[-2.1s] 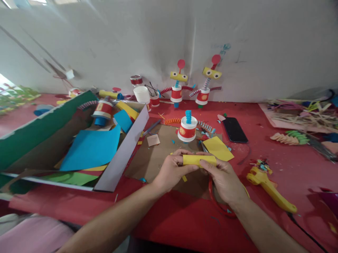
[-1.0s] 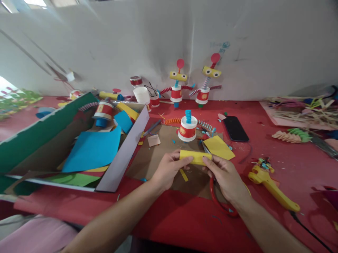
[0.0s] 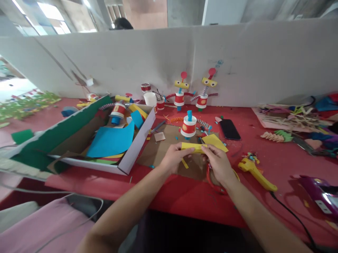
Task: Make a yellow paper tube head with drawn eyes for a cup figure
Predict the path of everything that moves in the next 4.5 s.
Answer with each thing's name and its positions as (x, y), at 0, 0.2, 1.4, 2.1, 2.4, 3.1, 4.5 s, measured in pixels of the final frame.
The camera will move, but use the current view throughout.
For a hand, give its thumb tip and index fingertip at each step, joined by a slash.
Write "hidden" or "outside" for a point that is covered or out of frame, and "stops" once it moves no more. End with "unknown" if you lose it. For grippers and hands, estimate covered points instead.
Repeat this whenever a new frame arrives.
yellow paper tube: (193, 148) (191, 158) (188, 162) (188, 164) (189, 166) (184, 164) (181, 164)
yellow hot glue gun: (255, 173) (255, 173) (255, 173) (255, 173) (255, 173) (255, 173) (214, 179)
left hand: (196, 149)/(194, 150) (193, 159)/(192, 157) (185, 162)/(186, 161) (186, 164)/(181, 153) (185, 167)/(183, 157) (182, 167)/(176, 155) (183, 167)/(175, 157)
right hand: (201, 147)/(201, 153) (199, 157)/(198, 162) (195, 162)/(191, 163) (199, 160)/(193, 163) (201, 162)/(195, 162) (200, 165)/(198, 161) (206, 187)/(206, 190)

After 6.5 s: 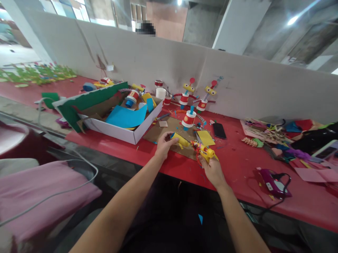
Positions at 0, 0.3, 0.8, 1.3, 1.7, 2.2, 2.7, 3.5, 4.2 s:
yellow paper tube: (181, 140) (181, 139) (184, 137) (176, 141) (170, 128) (170, 127) (180, 124) (186, 129) (184, 127)
yellow hot glue gun: (206, 153) (207, 153) (228, 156) (231, 160) stops
narrow yellow paper strip: (181, 146) (181, 146) (181, 146) (181, 146) (179, 140) (177, 136) (185, 121) stops
left hand: (179, 138)/(175, 134) (179, 138)/(174, 134) (179, 139)/(176, 132) (177, 134)/(176, 132) (171, 123)/(170, 122) (169, 123)/(168, 118) (179, 124)/(177, 117) (185, 128)/(184, 122) (184, 125)/(183, 123)
right hand: (200, 155)/(199, 158) (201, 155)/(201, 157) (230, 158)/(231, 153) (200, 155)/(195, 151) (185, 146)/(183, 145) (182, 138)/(179, 139) (189, 126)/(187, 128) (187, 126)/(187, 129) (186, 127)/(187, 130)

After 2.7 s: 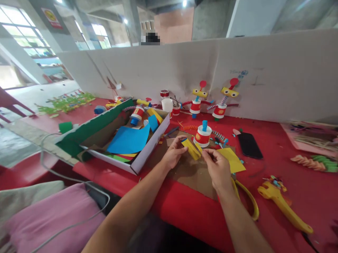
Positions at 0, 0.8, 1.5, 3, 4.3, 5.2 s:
yellow paper tube: (191, 149) (199, 157) (196, 154) (191, 149) (194, 150) (196, 150)
left hand: (189, 149)/(187, 138) (197, 157)/(196, 146) (196, 152)/(195, 147) (183, 145)/(181, 140) (187, 148)/(184, 142) (189, 148)/(186, 144)
right hand: (203, 152)/(202, 152) (200, 152)/(201, 155) (200, 154)/(201, 157) (202, 152)/(205, 156) (203, 152)/(211, 150) (203, 151)/(213, 147)

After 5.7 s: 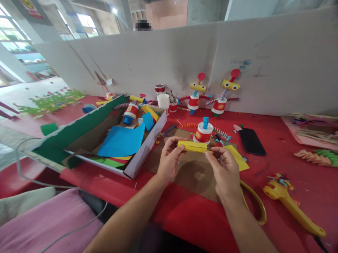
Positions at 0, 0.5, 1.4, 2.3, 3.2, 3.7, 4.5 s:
yellow paper tube: (192, 146) (193, 147) (200, 152) (199, 153) (199, 152) (197, 152) (194, 152)
narrow yellow paper strip: (194, 148) (195, 149) (206, 154) (205, 156) (203, 156) (202, 157) (199, 155)
left hand: (184, 145)/(182, 140) (185, 146)/(182, 141) (193, 151)/(191, 146) (197, 154)/(196, 154) (186, 144)/(191, 152) (193, 154)/(194, 153) (191, 152)/(191, 151)
right hand: (207, 151)/(211, 149) (210, 150)/(211, 150) (203, 152)/(214, 142) (201, 154)/(212, 143) (202, 153)/(213, 143) (200, 154)/(209, 146) (201, 153)/(207, 146)

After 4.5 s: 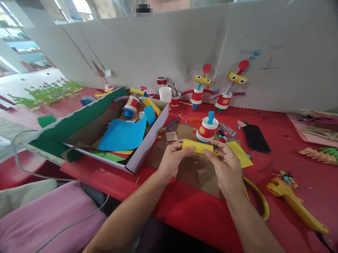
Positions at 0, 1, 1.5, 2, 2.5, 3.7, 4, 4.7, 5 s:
yellow paper tube: (198, 148) (194, 145) (194, 145) (196, 146) (199, 148) (192, 148) (191, 147) (187, 146) (188, 145)
narrow yellow paper strip: (203, 151) (197, 147) (197, 147) (202, 149) (203, 152) (198, 151) (198, 150) (193, 146) (194, 146)
scissors with red and yellow handles: (249, 190) (249, 190) (249, 190) (249, 190) (249, 190) (249, 190) (234, 178) (224, 191) (217, 185)
left hand: (195, 147)/(195, 146) (192, 144)/(192, 143) (192, 145)/(192, 143) (193, 146)/(193, 145) (196, 147)/(195, 143) (196, 147)/(194, 146) (193, 146)/(191, 145) (186, 144)/(185, 143) (188, 145)/(187, 143)
right hand: (206, 149)/(211, 141) (211, 147)/(211, 149) (211, 148)/(212, 151) (214, 146)/(216, 146) (209, 149)/(214, 144) (216, 145)/(213, 143) (237, 186)/(238, 177) (218, 217)/(231, 187) (214, 202)/(222, 181)

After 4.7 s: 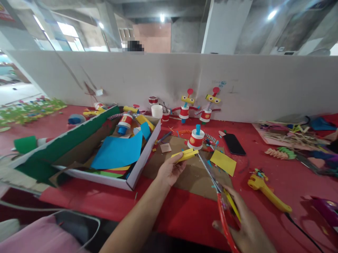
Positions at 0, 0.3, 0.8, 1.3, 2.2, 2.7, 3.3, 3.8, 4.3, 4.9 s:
yellow paper tube: (183, 155) (184, 155) (185, 156) (194, 157) (206, 156) (203, 156) (205, 173) (209, 162) (209, 158) (211, 164)
narrow yellow paper strip: (187, 155) (188, 155) (186, 157) (195, 160) (206, 157) (203, 157) (205, 174) (209, 159) (209, 157) (213, 159)
scissors with red and yellow handles: (218, 190) (212, 186) (216, 186) (228, 178) (230, 195) stops
left hand: (182, 154)/(180, 153) (183, 154)/(182, 153) (183, 155)/(182, 152) (195, 160)/(194, 158) (209, 160)/(205, 155) (206, 158)/(203, 156) (213, 167)/(214, 160) (204, 156)/(198, 157) (208, 159)/(200, 158) (206, 158)/(200, 154)
right hand: (216, 216)/(222, 188) (211, 203)/(215, 183) (217, 200)/(216, 183) (232, 188)/(231, 180) (211, 158)/(211, 153) (209, 163)/(208, 153) (212, 167)/(206, 155) (214, 155)/(211, 160) (213, 159)/(211, 160) (216, 156)/(213, 157)

